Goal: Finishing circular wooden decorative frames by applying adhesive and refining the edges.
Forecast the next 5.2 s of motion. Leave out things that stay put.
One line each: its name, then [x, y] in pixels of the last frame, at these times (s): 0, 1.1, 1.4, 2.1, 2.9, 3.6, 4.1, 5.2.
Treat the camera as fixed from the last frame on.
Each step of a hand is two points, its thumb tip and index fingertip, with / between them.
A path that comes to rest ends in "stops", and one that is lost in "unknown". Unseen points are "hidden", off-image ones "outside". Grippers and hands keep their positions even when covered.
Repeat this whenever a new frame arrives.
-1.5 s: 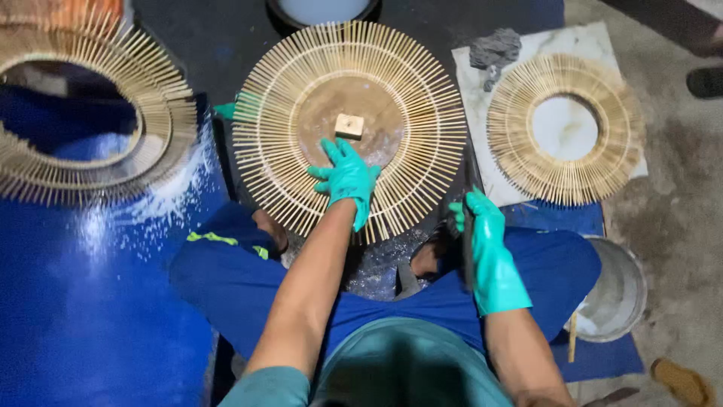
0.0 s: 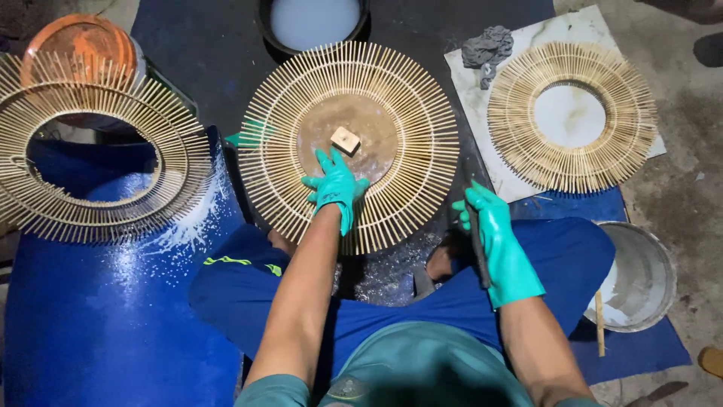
round bamboo sunburst frame with wooden center disc: [348, 144] [349, 142] [352, 141] [340, 132] [342, 133] [348, 133] [342, 125] [344, 140]
long dark metal knife: [477, 237] [479, 228] [479, 233] [460, 237] [465, 237] [471, 230] [594, 218] [605, 222]
left hand: [369, 184]/[331, 148] [368, 186]/[331, 151] [362, 187]/[328, 155] [369, 181]/[332, 157] [354, 185]/[325, 154] [347, 187]/[315, 163] [358, 194]/[330, 170] [341, 215]/[325, 203]
right hand: [469, 193]/[469, 181] [472, 189]/[474, 177] [469, 190]/[470, 179] [462, 201]/[460, 190] [464, 193]/[460, 182] [462, 189]/[462, 175] [625, 175]/[617, 167] [568, 235]/[591, 218]

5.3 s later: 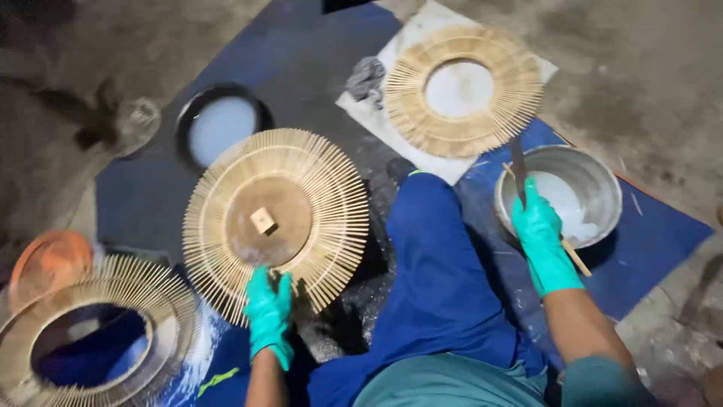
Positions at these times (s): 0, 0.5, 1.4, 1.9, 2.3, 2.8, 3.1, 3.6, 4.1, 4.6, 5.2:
round bamboo sunburst frame with wooden center disc: [273, 222] [271, 229] [272, 244] [231, 220] [179, 241] [210, 222] [275, 227] [289, 238] [294, 240] [294, 242] [289, 237]
long dark metal knife: [520, 175] [546, 174] [547, 208] stops
left hand: [289, 274]/[266, 265] [274, 244]/[234, 229] [264, 231]/[250, 238] [190, 220]/[193, 224] [98, 252]/[118, 244] [48, 349]/[93, 314] [161, 320]/[186, 303] [216, 313]/[236, 303] [221, 311]/[238, 302] [226, 316]/[242, 309] [218, 307]/[235, 297]
right hand: [519, 202]/[531, 178] [539, 201]/[555, 185] [549, 199]/[573, 184] [324, 174]/[329, 142] [280, 210]/[290, 227] [339, 154]/[336, 158] [369, 156]/[371, 157] [353, 171]/[356, 170] [354, 176]/[358, 174] [351, 175]/[355, 178] [348, 177]/[352, 178]

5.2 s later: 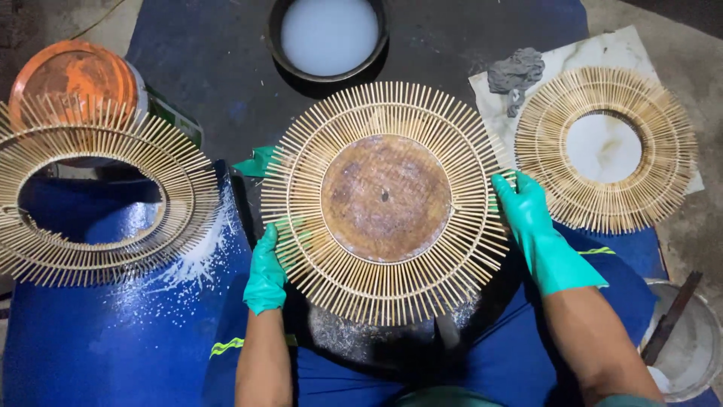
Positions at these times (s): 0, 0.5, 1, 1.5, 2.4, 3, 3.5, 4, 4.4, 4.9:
round bamboo sunburst frame with wooden center disc: [386, 200] [388, 198] [391, 199] [392, 195] [379, 197] [381, 200] [386, 196] [385, 180] stops
long dark metal knife: [671, 319] [671, 319] [671, 319] [671, 319] [671, 319] [671, 319] [696, 340] outside [581, 231] [485, 200]
thin bamboo stick: [722, 361] [722, 361] [722, 361] [722, 361] [722, 361] [722, 361] outside outside [617, 316] [490, 272]
left hand: [271, 227]/[287, 222] [272, 222]/[289, 217] [276, 223]/[294, 219] [277, 221]/[293, 215] [312, 220]/[271, 208] [409, 239]/[381, 195] [408, 240]/[385, 195] [480, 235]/[451, 190] [410, 243]/[416, 236] [413, 228]/[416, 214]
right hand: [494, 180]/[492, 180] [496, 180]/[497, 175] [502, 179]/[502, 182] [501, 173]/[502, 171] [482, 194]/[490, 193] [659, 324]/[710, 334] [650, 319]/[640, 322] [643, 232]/[654, 212] [547, 231]/[549, 197] [477, 223]/[474, 217]

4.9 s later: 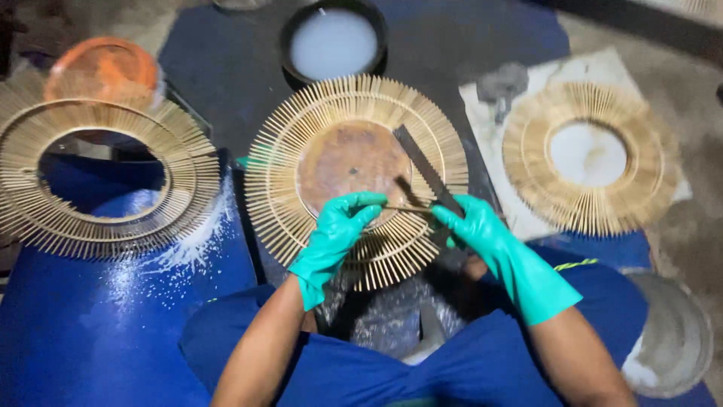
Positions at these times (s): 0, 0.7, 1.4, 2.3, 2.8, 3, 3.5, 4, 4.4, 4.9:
long dark metal knife: [432, 175] [471, 158] [475, 145] [465, 154] [474, 148] [464, 153] [471, 147] [460, 155] stops
thin bamboo stick: [409, 208] [466, 198] [462, 187] [455, 190] [466, 188] [458, 194] [464, 188] [457, 197] stops
left hand: [376, 211]/[380, 200] [365, 219]/[342, 174] [366, 219]/[341, 173] [364, 221]/[336, 172] [360, 216]/[331, 175] [358, 218]/[331, 175] [346, 222]/[332, 181] [359, 215]/[329, 171] stops
right hand: [436, 212]/[436, 210] [470, 200]/[475, 197] [476, 190]/[481, 186] [471, 197]/[476, 195] [480, 191]/[485, 194] [472, 195]/[476, 198] [478, 192]/[482, 196] [470, 197]/[476, 197] stops

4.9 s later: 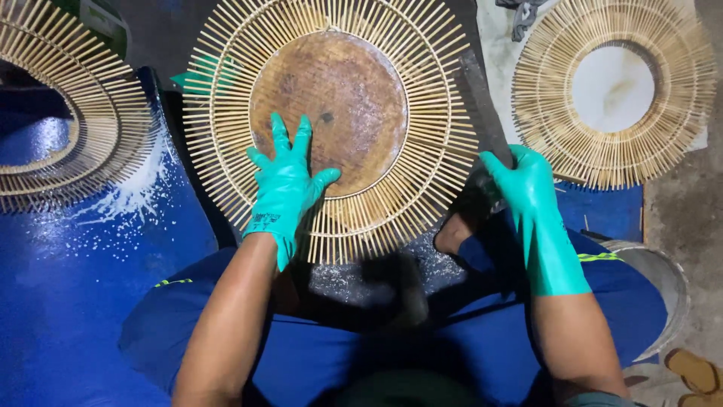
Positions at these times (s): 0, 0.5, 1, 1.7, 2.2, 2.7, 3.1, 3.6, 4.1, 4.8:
long dark metal knife: [487, 122] [508, 111] [487, 119] [489, 122] [493, 123] [515, 117] [585, 309] [500, 299] [525, 300] [485, 295]
thin bamboo stick: [465, 154] [480, 144] [468, 151] [470, 151] [469, 151] [483, 146] [447, 220] [423, 239] [451, 246] [408, 244]
right hand: [484, 156]/[489, 156] [495, 150]/[498, 152] [484, 153]/[488, 156] [485, 159]/[489, 162] [489, 156]/[498, 156] [504, 151]/[507, 154] [464, 238]/[458, 216] [430, 248]/[430, 226] [452, 255]/[452, 231] [412, 262]/[407, 241]

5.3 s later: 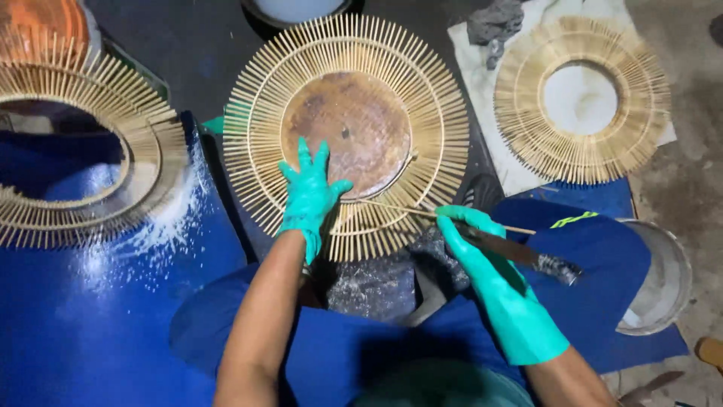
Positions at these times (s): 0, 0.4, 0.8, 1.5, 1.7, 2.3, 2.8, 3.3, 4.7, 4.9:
round bamboo sunburst frame with wooden center disc: [346, 136] [350, 140] [349, 151] [347, 142] [348, 143] [343, 147] [344, 141] [347, 145] [342, 149] [341, 144]
long dark metal knife: [511, 251] [540, 259] [533, 250] [525, 134] [503, 140] [518, 172] [471, 244] [475, 253] [515, 179] [526, 141]
thin bamboo stick: [441, 216] [466, 210] [466, 216] [475, 155] [461, 161] [473, 161] [450, 221] [450, 221] [468, 179] [486, 144]
left hand: [351, 188]/[323, 145] [351, 190]/[324, 148] [341, 194]/[324, 151] [347, 191]/[321, 147] [345, 194]/[322, 148] [345, 192]/[319, 147] [348, 187]/[320, 142] [350, 183]/[318, 143] [344, 187]/[317, 149] [348, 187]/[308, 149]
right hand: [443, 228]/[444, 213] [459, 216]/[459, 201] [461, 214]/[459, 197] [494, 158]/[505, 159] [478, 163]/[488, 164] [502, 172]/[509, 155] [470, 233]/[457, 239] [468, 232]/[459, 238] [494, 178]/[510, 156] [496, 143]/[526, 120]

